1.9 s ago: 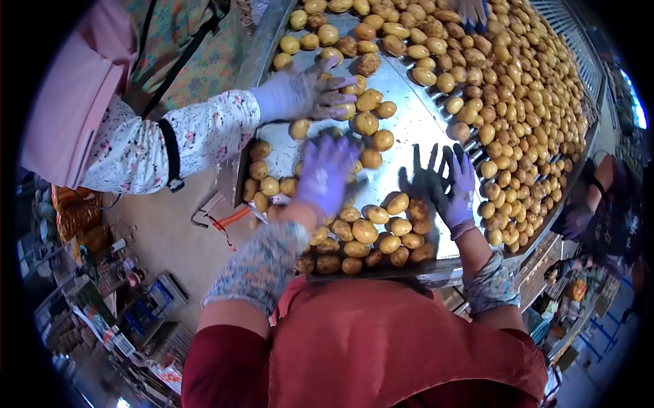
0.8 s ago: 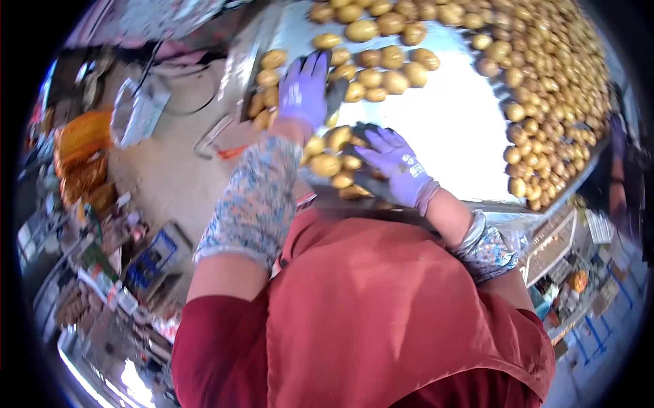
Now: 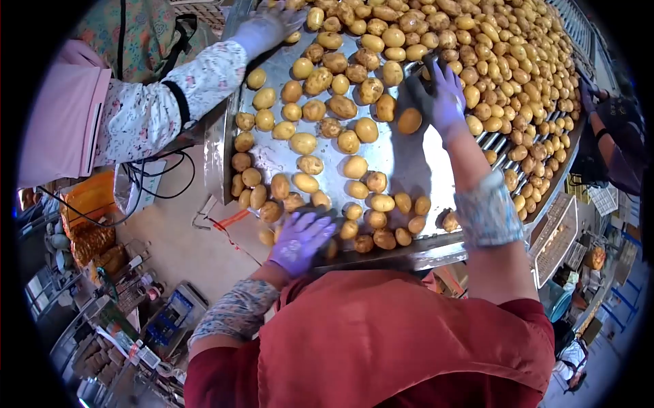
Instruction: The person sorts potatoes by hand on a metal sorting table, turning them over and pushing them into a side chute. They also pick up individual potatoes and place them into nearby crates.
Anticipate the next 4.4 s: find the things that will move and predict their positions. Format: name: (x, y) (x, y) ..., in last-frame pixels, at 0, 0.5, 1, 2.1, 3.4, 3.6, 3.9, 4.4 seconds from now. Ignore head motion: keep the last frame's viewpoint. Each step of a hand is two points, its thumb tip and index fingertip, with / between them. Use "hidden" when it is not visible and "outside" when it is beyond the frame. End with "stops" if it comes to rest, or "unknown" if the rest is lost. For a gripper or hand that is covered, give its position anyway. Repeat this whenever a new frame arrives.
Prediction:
cluster of yellow potatoes: (380, 212) (380, 212) (350, 226) hidden hidden hidden hidden hidden
left hand: (319, 246)/(333, 227) (296, 239)/(298, 219) (282, 249)/(284, 231) (337, 213)/(342, 190) (275, 140)/(261, 115) (323, 196)/(331, 173) (308, 240)/(322, 222) (321, 233)/(329, 213)
right hand: (408, 80)/(426, 58) (418, 206)/(417, 174) (381, 248)/(372, 225) (458, 276)/(443, 259) (344, 205)/(331, 184) (338, 90)/(331, 67) (340, 145)/(325, 127) (385, 231)/(388, 199)

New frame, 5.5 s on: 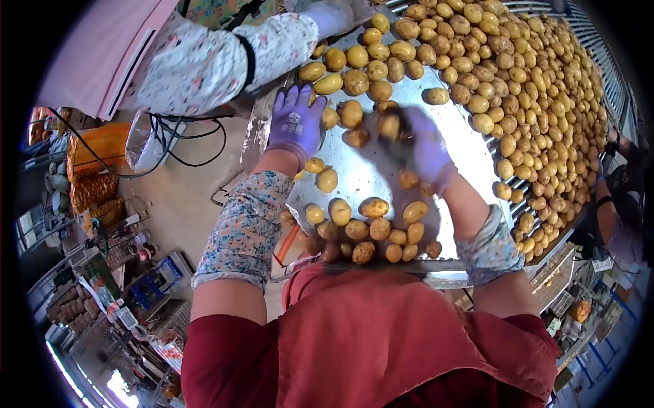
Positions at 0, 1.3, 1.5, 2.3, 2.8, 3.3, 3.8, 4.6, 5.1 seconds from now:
pair of brownish potatoes: hidden hidden hidden hidden hidden hidden hidden (417, 182) (479, 209)
left hand: (310, 119)/(319, 98) (315, 272)/(328, 258) (357, 264)/(376, 246) (348, 255)/(361, 237) (312, 208)/(319, 184) (300, 250)/(300, 231) (324, 173)/(316, 145) (329, 204)/(321, 179) (355, 245)/(364, 224)
right hand: (379, 151)/(381, 124) (502, 262)/(520, 255) (408, 258)/(420, 234) (436, 148)/(454, 124) (423, 247)/(436, 216) (381, 248)/(375, 230) (373, 181)/(376, 154) (378, 214)/(372, 197) (500, 220)/(481, 192)

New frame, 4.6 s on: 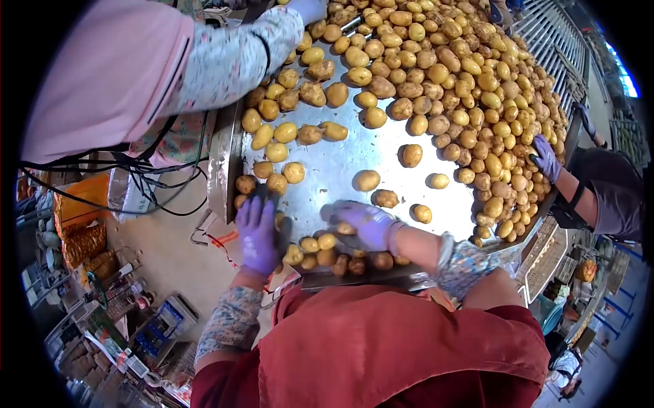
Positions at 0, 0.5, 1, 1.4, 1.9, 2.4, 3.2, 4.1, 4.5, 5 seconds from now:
pair of brownish potatoes: (375, 190) (438, 202) (519, 261) hidden hidden hidden hidden hidden hidden hidden
left hand: (292, 227)/(280, 206) (328, 261)/(332, 240) (345, 267)/(354, 246) (328, 276)/(336, 255) (296, 188)/(287, 161) (298, 265)/(305, 247) (326, 276)/(341, 260) (286, 225)/(284, 209) (293, 276)/(294, 261) (310, 277)/(310, 257)
right hand: (342, 228)/(334, 213) (460, 209)/(436, 185) (521, 265)/(526, 263) (356, 281)/(356, 252) (450, 208)/(466, 185) (381, 111)/(372, 90) (410, 260)/(413, 239) (309, 275)/(296, 271) (328, 264)/(312, 255) (329, 266)/(325, 254)

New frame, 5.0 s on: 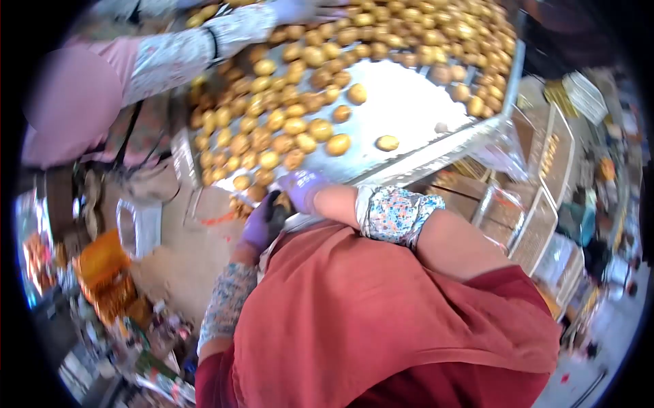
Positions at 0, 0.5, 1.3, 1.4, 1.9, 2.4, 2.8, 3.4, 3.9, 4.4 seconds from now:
small dark potato: (441, 128) (414, 122) hidden hidden hidden hidden hidden hidden hidden hidden
left hand: (282, 212)/(278, 194) (236, 176)/(234, 158) (366, 201)/(376, 172) (369, 211)/(382, 181) (272, 205)/(276, 187) (302, 205)/(300, 178) (294, 179)/(293, 157) (288, 203)/(282, 181) (248, 150)/(243, 130) (291, 222)/(290, 205)
right hand: (294, 193)/(290, 185) (419, 128)/(413, 119) (388, 196)/(367, 164) (404, 214)/(400, 189) (497, 199)/(494, 195) (327, 158)/(327, 126) (342, 56)/(348, 32) (351, 170)/(344, 143) (319, 159)/(305, 136) (310, 144)/(304, 126)

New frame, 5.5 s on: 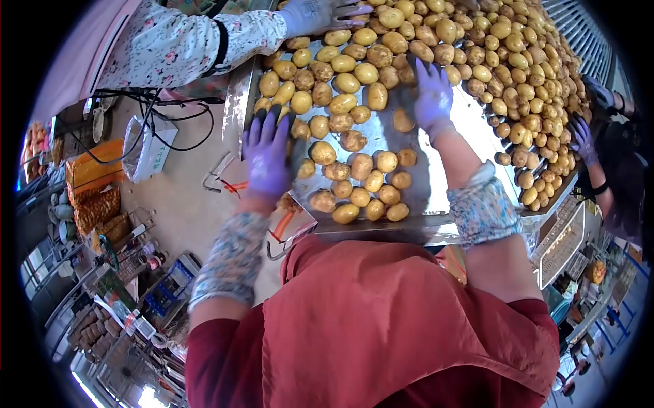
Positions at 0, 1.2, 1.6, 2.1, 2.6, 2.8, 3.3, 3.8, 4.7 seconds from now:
handful of yellow potatoes: hidden (428, 111) (593, 332) hidden hidden hidden hidden hidden hidden
left hand: (305, 153)/(303, 128) (345, 210)/(356, 194) (347, 214)/(352, 193) (332, 206)/(333, 178) (334, 203)/(340, 175) (338, 208)/(351, 186) (380, 174)/(383, 146) (299, 168)/(285, 139) (346, 167)/(357, 149)
right hand: (411, 84)/(416, 60) (414, 115)/(410, 112) (598, 307)/(601, 323) (423, 194)/(432, 184) (392, 213)/(399, 185) (408, 184)/(404, 164) (462, 149)/(467, 126) (409, 98)/(405, 73) (396, 193)/(379, 177)

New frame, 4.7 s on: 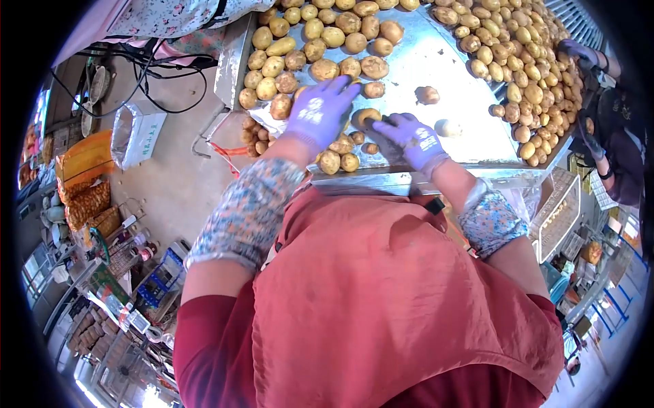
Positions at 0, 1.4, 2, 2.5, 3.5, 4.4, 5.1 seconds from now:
handful of small potatoes: hidden (301, 168) (415, 122) (524, 267) hidden hidden hidden
left hand: (343, 106)/(353, 88) (285, 158)/(302, 149) (424, 132)/(429, 104) (402, 201)/(419, 178) (314, 92)/(302, 69) (335, 149)/(347, 127) (311, 182)/(317, 161)
right hand: (394, 137)/(376, 121) (452, 136)/(447, 125) (456, 129)/(440, 116) (527, 258)/(532, 250) (382, 122)/(386, 99) (469, 137)/(475, 120) (427, 121)/(436, 97)

